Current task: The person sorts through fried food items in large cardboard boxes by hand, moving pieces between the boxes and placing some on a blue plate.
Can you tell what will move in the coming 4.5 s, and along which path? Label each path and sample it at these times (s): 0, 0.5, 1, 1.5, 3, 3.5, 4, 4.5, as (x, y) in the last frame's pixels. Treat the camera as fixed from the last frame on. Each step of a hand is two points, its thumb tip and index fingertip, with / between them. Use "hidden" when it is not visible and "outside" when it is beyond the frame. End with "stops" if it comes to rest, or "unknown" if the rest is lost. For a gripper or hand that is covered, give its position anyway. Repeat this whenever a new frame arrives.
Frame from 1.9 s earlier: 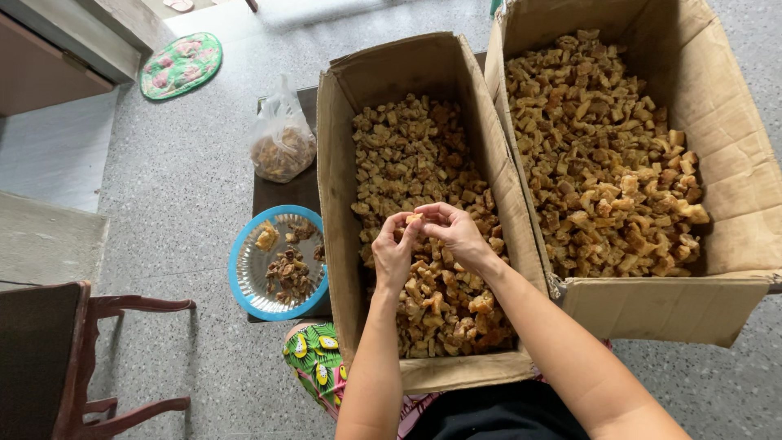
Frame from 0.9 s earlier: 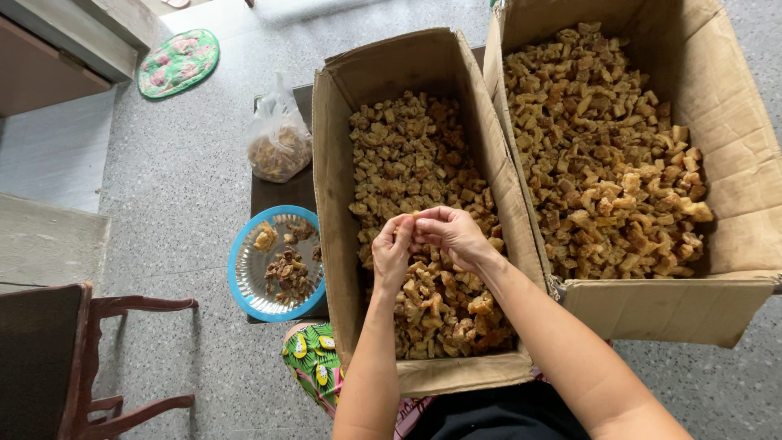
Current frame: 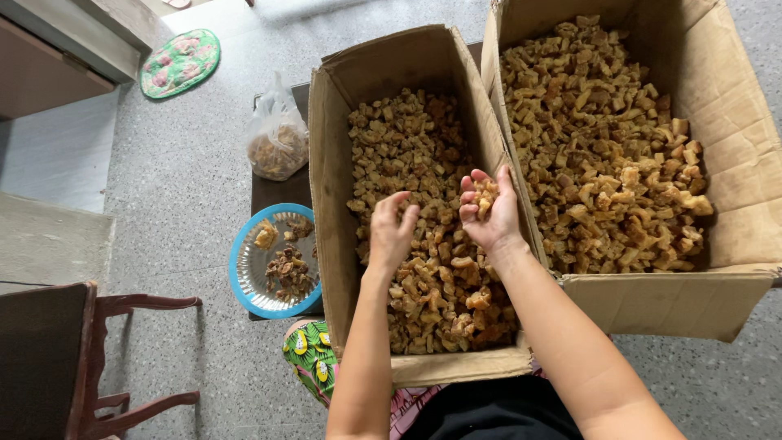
handful of fried pork rind pieces: (485, 196) (478, 197) (454, 205) (446, 207) (443, 211) (560, 155) hidden hidden
left hand: (419, 206)/(408, 190) (453, 276)/(449, 230) (431, 189)/(442, 204) (405, 173)/(419, 175) (427, 208)/(422, 189) (404, 228)/(379, 215) (434, 263)/(407, 223) (445, 257)/(435, 213)
right hand: (507, 167)/(476, 175) (491, 170)/(475, 174) (485, 174)/(450, 177) (481, 175)/(437, 181) (464, 179)/(425, 189) (575, 129)/(567, 124) (474, 175)/(477, 156) (457, 201)/(459, 194)

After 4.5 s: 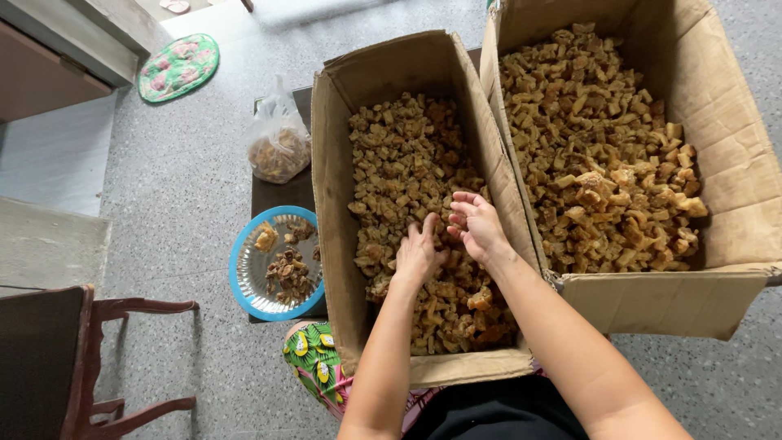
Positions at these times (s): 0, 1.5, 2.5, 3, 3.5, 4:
handful of fried pork rind pieces: hidden (447, 215) (414, 214) (408, 216) (413, 219) (438, 222)
left hand: (444, 257)/(434, 214) (437, 235)/(436, 217) (417, 223)/(408, 209) (390, 214)/(403, 210) (395, 213)/(413, 218) (429, 221)/(412, 195)
right hand: (456, 202)/(457, 195) (466, 187)/(432, 191) (426, 206)/(414, 214) (428, 216)/(420, 209) (424, 219)/(416, 215) (443, 195)/(429, 203)

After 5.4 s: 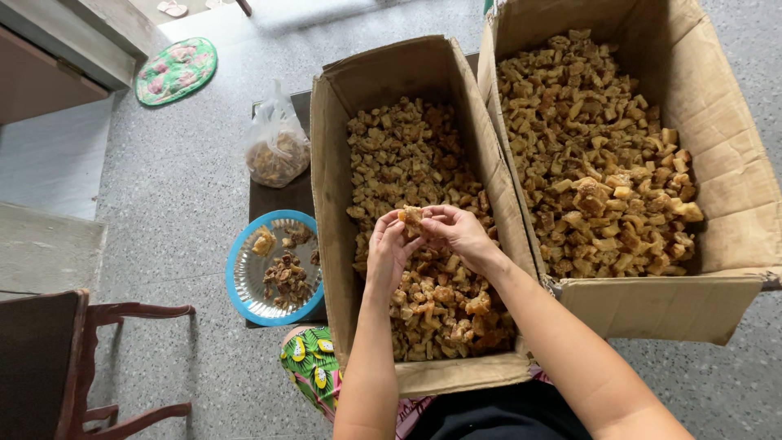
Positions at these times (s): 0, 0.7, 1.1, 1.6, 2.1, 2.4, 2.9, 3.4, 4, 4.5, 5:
left hand: (397, 222)/(400, 211) (389, 219)/(403, 215) (390, 217)/(397, 211) (389, 219)/(406, 218) (398, 220)/(411, 208) (394, 218)/(406, 206) (405, 225)/(401, 209) (391, 222)/(403, 217) (402, 224)/(408, 213) (413, 225)/(413, 216) (386, 221)/(391, 213)
right hand: (426, 220)/(422, 212) (439, 219)/(428, 218) (422, 225)/(415, 218) (423, 225)/(414, 223) (441, 207)/(429, 211) (445, 202)/(433, 206) (419, 222)/(414, 214) (429, 213)/(419, 214) (422, 220)/(416, 220) (429, 211)/(423, 219) (427, 220)/(418, 215)

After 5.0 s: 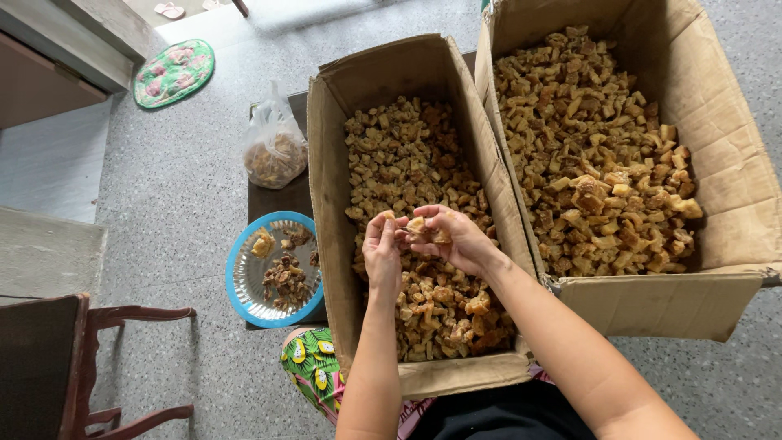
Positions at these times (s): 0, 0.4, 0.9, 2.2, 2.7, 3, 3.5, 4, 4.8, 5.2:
handful of fried pork rind pieces: (420, 227) (419, 230) (436, 218) hidden hidden hidden hidden hidden hidden hidden
left hand: (386, 220)/(391, 213) (402, 223)/(398, 213) (371, 220)/(373, 212) (382, 216)/(387, 206) (398, 218)/(406, 207) (398, 220)/(406, 208) (373, 218)/(394, 213) (396, 220)/(398, 208) (401, 234)/(401, 214) (423, 227)/(415, 220)
right hand: (428, 220)/(418, 214) (425, 215)/(413, 219) (433, 205)/(425, 221) (509, 165)/(512, 148) (414, 233)/(418, 204) (425, 217)/(416, 208) (440, 208)/(434, 197) (418, 220)/(414, 217) (441, 209)/(429, 211) (424, 215)/(421, 215)

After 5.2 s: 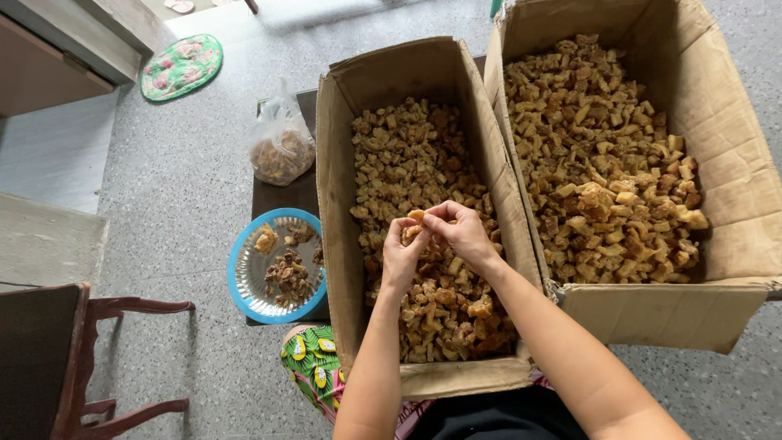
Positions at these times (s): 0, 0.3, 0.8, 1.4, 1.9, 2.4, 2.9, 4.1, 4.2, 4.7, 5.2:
large golden pork rind clump: (413, 227) (416, 227) (426, 239) (412, 245) (412, 237) (410, 226) (407, 230) (405, 244) (406, 242) (409, 238) (399, 234)
small bunch of browned pork rind bits: (436, 207) (436, 208) (438, 210) (442, 230) (452, 229) (452, 225) hidden hidden hidden hidden (449, 221)
left hand: (428, 228)/(420, 221) (427, 232)/(421, 219) (412, 231)/(420, 219) (405, 222)/(412, 215) (388, 219)/(392, 202) (403, 228)/(398, 212) (412, 230)/(414, 215) (394, 222)/(402, 220) (391, 221)/(406, 218) (385, 221)/(411, 216) (381, 222)/(398, 206)
right hand: (429, 216)/(426, 216) (429, 215)/(427, 215) (448, 201)/(439, 206) (445, 206)/(431, 215) (446, 200)/(443, 207) (448, 204)/(439, 199) (422, 225)/(415, 222) (413, 241)/(406, 224) (415, 236)/(411, 225) (431, 217)/(421, 220) (454, 200)/(441, 201)

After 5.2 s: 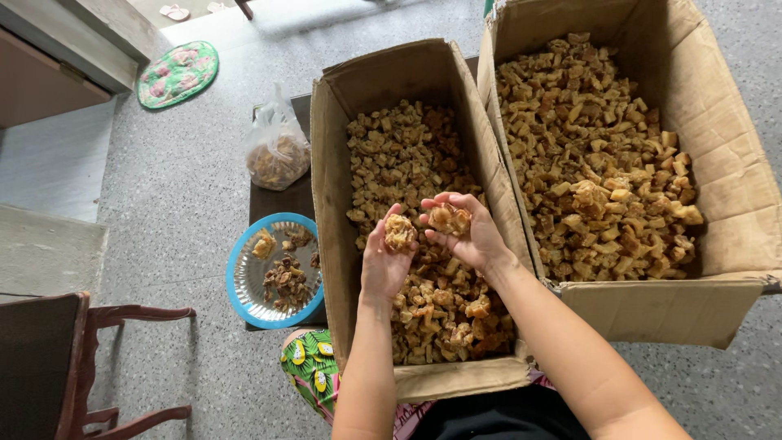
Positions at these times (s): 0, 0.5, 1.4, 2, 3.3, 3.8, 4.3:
large golden pork rind clump: (398, 232) (403, 224) (415, 227) (400, 227) (400, 228) (414, 217) (405, 225)
left hand: (380, 220)/(397, 204) (387, 219)/(397, 205) (408, 230)/(410, 212) (394, 227)/(394, 206) (383, 219)/(403, 207) (408, 221)/(402, 212) (390, 216)/(409, 227)
right hand: (453, 197)/(440, 198) (437, 206)/(425, 209) (428, 218)/(421, 230) (458, 187)/(444, 191) (422, 217)/(413, 212) (419, 219)/(415, 208) (411, 229)/(404, 221)

